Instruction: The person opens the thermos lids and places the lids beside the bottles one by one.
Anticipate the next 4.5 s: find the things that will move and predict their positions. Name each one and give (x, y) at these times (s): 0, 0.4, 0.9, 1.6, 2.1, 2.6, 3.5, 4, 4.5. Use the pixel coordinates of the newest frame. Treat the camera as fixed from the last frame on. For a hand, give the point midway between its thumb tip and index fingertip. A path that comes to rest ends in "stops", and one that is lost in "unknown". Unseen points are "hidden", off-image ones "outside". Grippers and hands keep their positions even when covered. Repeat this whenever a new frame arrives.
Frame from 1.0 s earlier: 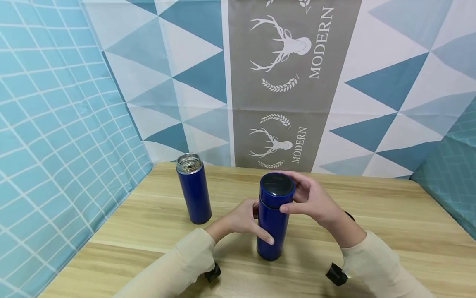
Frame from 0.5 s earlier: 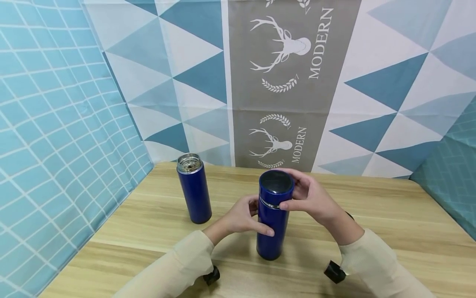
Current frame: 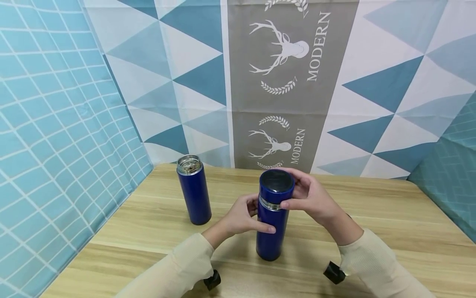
blue thermos bottle: (271, 230) (263, 223) (250, 207) (248, 193) (245, 189) (245, 188) (244, 186) (243, 183) (243, 181)
blue thermos lid: (276, 185) (282, 180) (293, 182) (298, 193) (298, 195) (296, 198) (306, 217) stops
left hand: (273, 215) (263, 211) (247, 196) (244, 181) (241, 177) (240, 176) (240, 173) stops
right hand: (274, 187) (279, 181) (291, 183) (296, 191) (294, 194) (291, 196) (298, 220) stops

